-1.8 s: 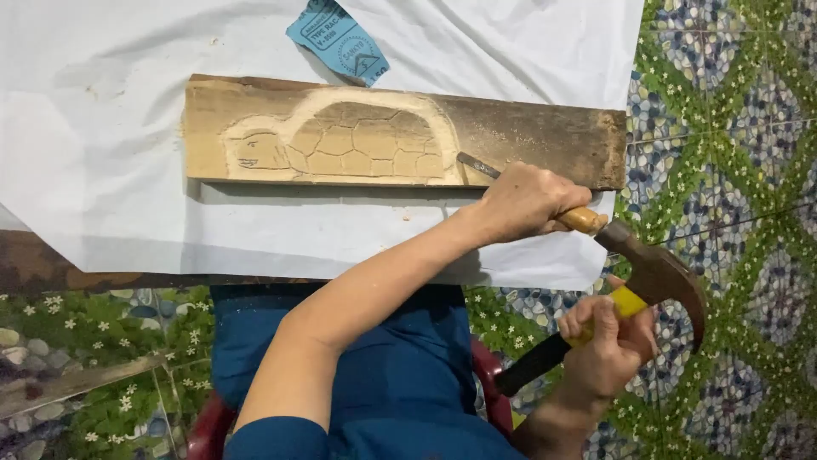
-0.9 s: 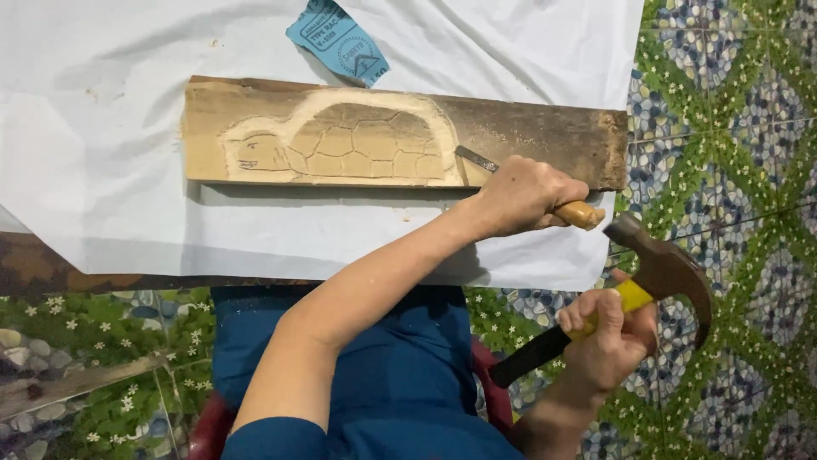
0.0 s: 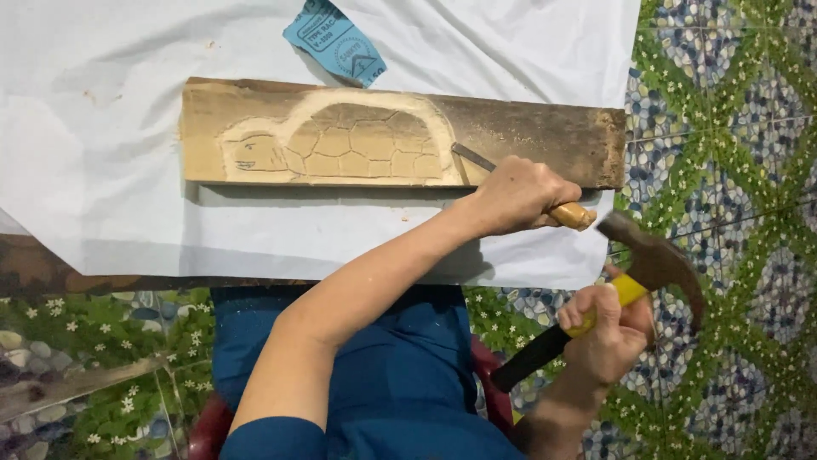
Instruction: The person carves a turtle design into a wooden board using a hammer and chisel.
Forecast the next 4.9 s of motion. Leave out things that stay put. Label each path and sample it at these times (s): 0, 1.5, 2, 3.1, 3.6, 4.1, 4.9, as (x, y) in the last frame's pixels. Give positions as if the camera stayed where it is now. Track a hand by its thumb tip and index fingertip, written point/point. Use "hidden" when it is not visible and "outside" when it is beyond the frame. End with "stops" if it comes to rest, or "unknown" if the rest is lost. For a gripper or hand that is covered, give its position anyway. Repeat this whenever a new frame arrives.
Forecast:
claw hammer with yellow and black handle: (625, 290) (630, 292) (643, 298) (647, 299) (637, 296) (642, 299) (618, 294)
left hand: (560, 212)/(550, 207) (564, 222)/(557, 213) (576, 218)/(557, 209) (577, 216)/(561, 212) (564, 217)/(558, 205) (568, 212)/(561, 207) (580, 207)/(553, 204)
right hand: (605, 288)/(615, 268) (609, 292)/(616, 273) (625, 294)/(632, 279) (626, 292)/(638, 274) (614, 286)/(623, 273) (623, 293)/(634, 277) (594, 292)/(603, 275)

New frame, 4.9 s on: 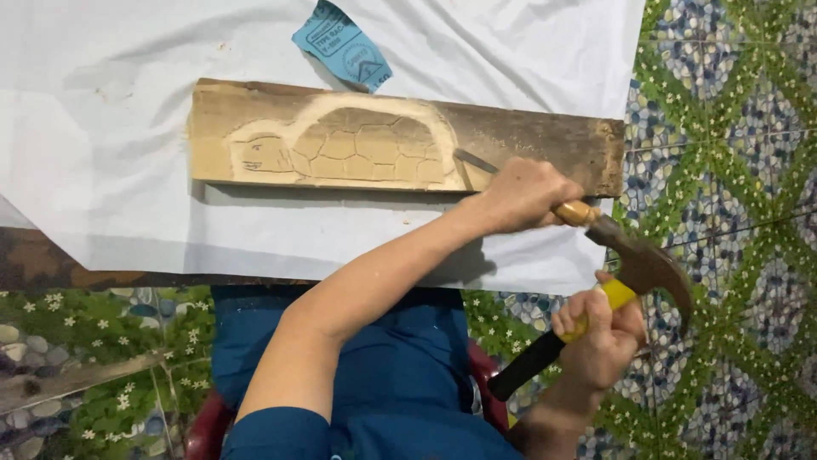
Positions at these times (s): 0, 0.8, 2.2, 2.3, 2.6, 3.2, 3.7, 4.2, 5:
claw hammer with yellow and black handle: (617, 294) (620, 294) (618, 292) (591, 286) (624, 299) (622, 299) (571, 285) (597, 291) (586, 283)
chisel with wooden handle: (525, 185) (522, 176) (512, 181) (506, 174) (511, 187) (516, 186) (503, 164) (506, 169) (503, 160)
left hand: (578, 210)/(552, 207) (554, 200)/(556, 200) (534, 205)/(535, 203) (547, 206)/(532, 201) (535, 212)/(538, 211) (568, 217)/(541, 212) (556, 184)/(528, 186) (541, 190)/(535, 195) (535, 188)/(532, 183)
right hand: (593, 293)/(601, 275) (599, 292)/(607, 271) (592, 288)/(598, 270) (573, 287)/(578, 266) (603, 295)/(610, 277) (599, 294)/(608, 278) (554, 286)/(557, 264) (576, 290)/(581, 270) (572, 279)/(573, 262)

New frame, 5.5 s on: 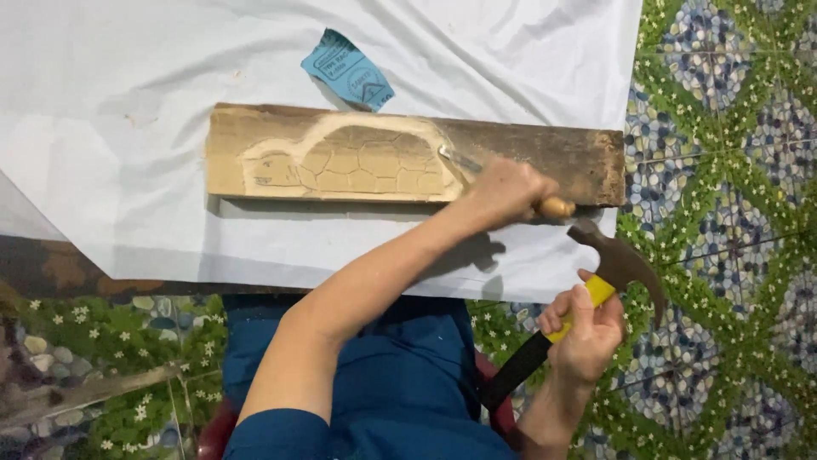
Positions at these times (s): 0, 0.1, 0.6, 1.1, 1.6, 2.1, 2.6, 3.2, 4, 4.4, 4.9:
claw hammer with yellow and black handle: (596, 290) (609, 298) (611, 314) (607, 307) (579, 289) (584, 286) (567, 265) (568, 259) (577, 264) (620, 321) (622, 328)
chisel with wooden handle: (506, 181) (515, 202) (517, 213) (514, 197) (503, 180) (499, 172) (488, 160) (489, 158) (477, 146) (526, 243) (522, 232)
left hand: (543, 201)/(535, 202) (551, 232)/(541, 225) (555, 241)/(543, 233) (555, 221)/(541, 220) (566, 207)/(528, 204) (532, 197)/(534, 191) (521, 186)/(520, 175) (529, 179)/(525, 173) (516, 162)/(511, 159) (561, 272)/(558, 257) (581, 257)/(550, 250)
right hand: (580, 289)/(584, 273) (589, 293)/(594, 277) (591, 313)/(598, 292) (587, 304)/(596, 288) (558, 289)/(564, 268) (573, 279)/(576, 261) (555, 260)/(555, 247) (557, 252)/(556, 238) (565, 258)/(566, 241) (601, 320)/(606, 301) (603, 326)/(609, 307)

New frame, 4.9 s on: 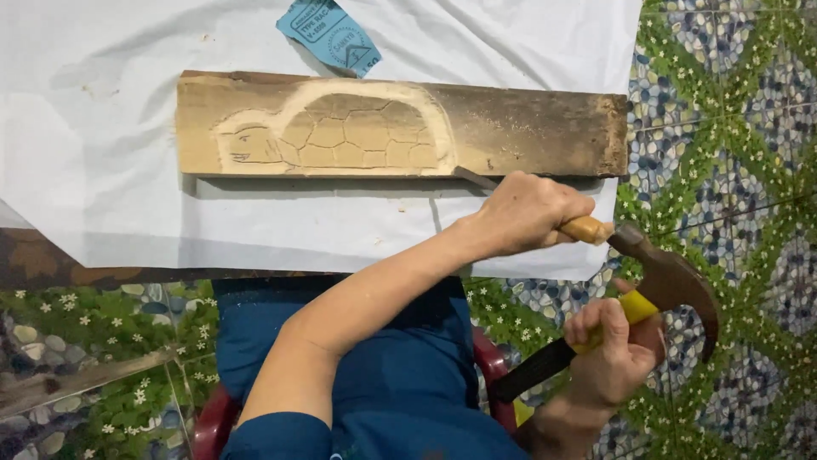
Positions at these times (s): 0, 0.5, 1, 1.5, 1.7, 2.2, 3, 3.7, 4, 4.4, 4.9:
claw hammer with yellow and black handle: (634, 307) (622, 301) (625, 291) (614, 283) (631, 283) (622, 283) (612, 281) (597, 273) (567, 265) (438, 277) (413, 276)
chisel with wooden handle: (532, 203) (529, 194) (523, 196) (516, 195) (521, 205) (519, 196) (452, 84) (397, 157) (395, 188) (396, 186) (395, 179)
left hand: (596, 231)/(562, 223) (575, 220)/(559, 213) (571, 221)/(554, 216) (567, 220)/(548, 216) (575, 229)/(552, 220) (570, 217)/(549, 213) (498, 98)/(485, 107) (424, 166)/(411, 131) (418, 191)/(408, 177) (415, 192)/(401, 182) (405, 185)/(384, 175)
right hand: (614, 304)/(623, 284) (600, 300)/(609, 279) (603, 289)/(608, 269) (596, 282)/(599, 264) (613, 279)/(620, 264) (604, 278)/(609, 264) (592, 279)/(597, 260) (581, 268)/(583, 248) (548, 261)/(552, 239) (421, 277)/(422, 245) (398, 271)/(384, 259)

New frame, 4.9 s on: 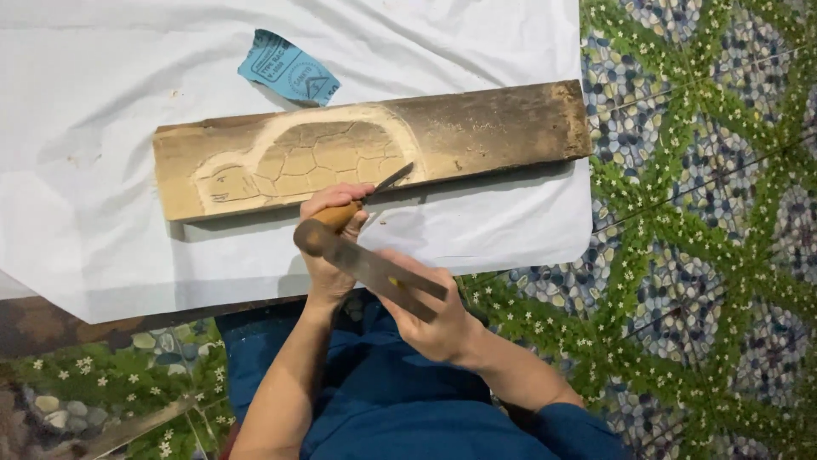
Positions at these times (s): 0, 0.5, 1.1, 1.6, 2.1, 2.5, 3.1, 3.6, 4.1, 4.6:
claw hammer with yellow and black handle: (389, 284) (403, 279) (532, 264) (528, 261) (533, 259) (530, 257) (530, 259) (533, 260) (536, 260) (542, 257)
chisel with wooden handle: (361, 201) (366, 194) (378, 203) (367, 195) (363, 202) (381, 210) (375, 199) (353, 211) (381, 250) (413, 257)
left hand: (371, 204)/(350, 199) (379, 202)/(355, 193) (397, 204)/(383, 191) (385, 195)/(370, 185) (385, 195)/(356, 189) (406, 208)/(375, 205) (398, 192)/(370, 194) (386, 206)/(366, 209) (407, 240)/(412, 226) (440, 255)/(452, 240)
right hand: (375, 282)/(359, 273) (383, 273)/(373, 283) (517, 260)/(515, 255) (513, 256)/(513, 247) (518, 255)/(519, 246) (514, 253)/(513, 244) (514, 256)/(514, 242) (518, 256)/(519, 245) (520, 259)/(522, 242) (528, 256)/(529, 246)

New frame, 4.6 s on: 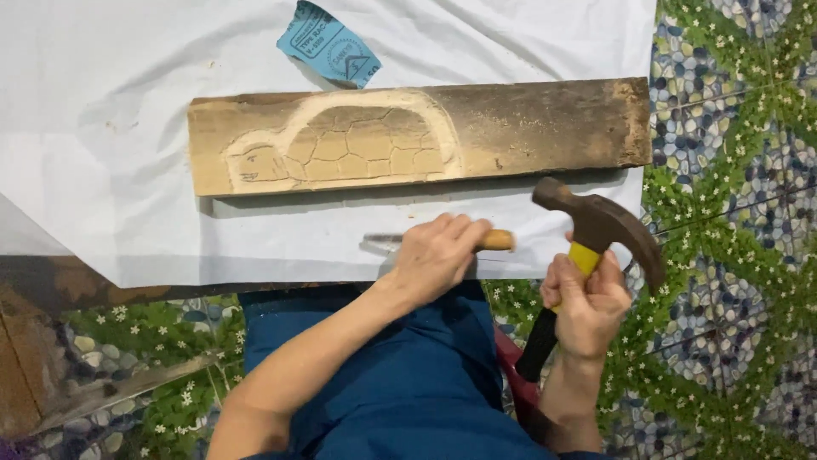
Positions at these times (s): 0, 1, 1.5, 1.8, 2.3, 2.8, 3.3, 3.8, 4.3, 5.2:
claw hammer with yellow and black handle: (582, 259) (637, 271) (643, 269) (649, 268) (651, 274) (651, 272) (619, 259) (562, 240) (539, 202) (657, 146)
chisel with wooden handle: (440, 240) (525, 165) (528, 167) (526, 166) (520, 165) (528, 166) (457, 131) (407, 128) (402, 133) (190, 194)
left hand: (469, 241)/(484, 227) (585, 188)/(560, 166) (586, 182)/(572, 167) (585, 185)/(569, 160) (578, 174)/(561, 166) (591, 185)/(576, 162) (513, 135)/(507, 109) (442, 134)/(444, 101) (440, 136)/(445, 100) (218, 186)/(209, 176)
right hand: (566, 256)/(569, 245) (624, 269)/(618, 255) (625, 264)/(625, 249) (633, 262)/(627, 249) (638, 261)/(631, 251) (632, 264)/(631, 253) (608, 258)/(597, 238) (550, 246)/(546, 210) (528, 201)/(520, 192) (640, 137)/(646, 135)

